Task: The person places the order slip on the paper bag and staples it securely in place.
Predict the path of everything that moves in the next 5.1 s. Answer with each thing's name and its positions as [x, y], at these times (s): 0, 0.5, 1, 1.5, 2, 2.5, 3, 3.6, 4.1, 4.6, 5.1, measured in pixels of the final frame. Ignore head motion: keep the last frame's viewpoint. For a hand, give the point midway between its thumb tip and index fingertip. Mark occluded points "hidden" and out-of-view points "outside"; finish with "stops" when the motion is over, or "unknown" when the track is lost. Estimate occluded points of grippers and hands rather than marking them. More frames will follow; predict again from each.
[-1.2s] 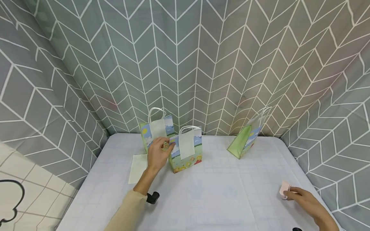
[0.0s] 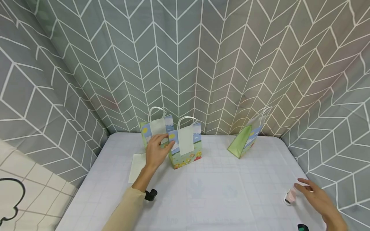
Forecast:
landscape-print paper bag: [245, 140] [245, 140] [245, 140] [245, 140] [246, 139] [243, 140] [239, 144] [238, 147] [234, 149] [231, 151] [228, 157]
white paper order slip: [138, 167] [138, 167] [138, 167] [138, 167] [140, 168] [139, 169] [139, 171] [138, 173] [139, 175] [144, 180] [155, 184]
left hand: [170, 139] [154, 154] [126, 159] [134, 165] [136, 166] [136, 167] [135, 167] [135, 164] [134, 165] [140, 170] [154, 173]
right hand: [299, 183] [279, 153] [266, 139] [261, 133] [260, 130] [258, 128] [253, 134] [252, 139] [248, 143] [245, 148] [243, 151]

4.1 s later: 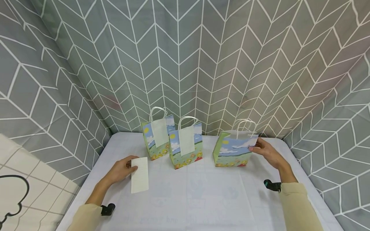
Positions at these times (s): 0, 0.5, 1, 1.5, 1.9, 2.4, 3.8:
landscape-print paper bag: [235, 150] [231, 152] [228, 158] [220, 162] [215, 164] [210, 165] [195, 171]
white paper order slip: [140, 175] [144, 179] [155, 183] [170, 177] [176, 180] [186, 175] [195, 169]
left hand: [136, 165] [141, 169] [154, 172] [168, 172] [174, 173] [180, 174] [186, 164]
right hand: [250, 144] [246, 148] [244, 152] [235, 155] [229, 157] [223, 158] [207, 163]

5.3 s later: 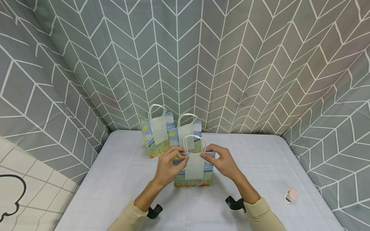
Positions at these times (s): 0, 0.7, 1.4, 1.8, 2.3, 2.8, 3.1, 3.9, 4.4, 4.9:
left hand: [185, 161] [187, 157] [186, 153] [187, 153] stops
right hand: [201, 157] [201, 157] [200, 157] [200, 157] [200, 157] [217, 160] [236, 162] [277, 178] [289, 187] [294, 193]

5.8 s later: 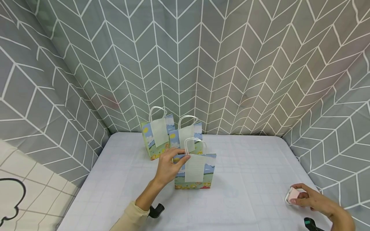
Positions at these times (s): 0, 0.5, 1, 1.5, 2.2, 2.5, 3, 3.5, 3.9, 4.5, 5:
pink mini stapler: [292, 196] [286, 192] [263, 181] [239, 165] [220, 139] [210, 138] [196, 143] [194, 149] stops
right hand: [294, 196] [286, 193] [262, 181] [238, 166] [217, 141] [207, 138] [193, 144] [191, 151] [191, 152] stops

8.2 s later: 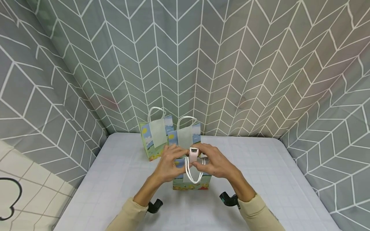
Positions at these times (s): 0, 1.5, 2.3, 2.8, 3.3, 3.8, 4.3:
pink mini stapler: [194, 155] [198, 152] [211, 147] [227, 150] [241, 158] [244, 165] hidden
landscape-print paper bag: [192, 174] [193, 173] [193, 172] [193, 173] [200, 170] [205, 166] hidden
white paper order slip: [192, 173] [193, 171] [193, 170] [193, 171] [201, 167] [207, 162] hidden
left hand: [191, 160] [185, 161] [177, 163] [175, 170] [182, 168] [188, 165] unknown
right hand: [189, 159] [194, 154] [208, 148] [225, 151] [240, 158] [242, 164] unknown

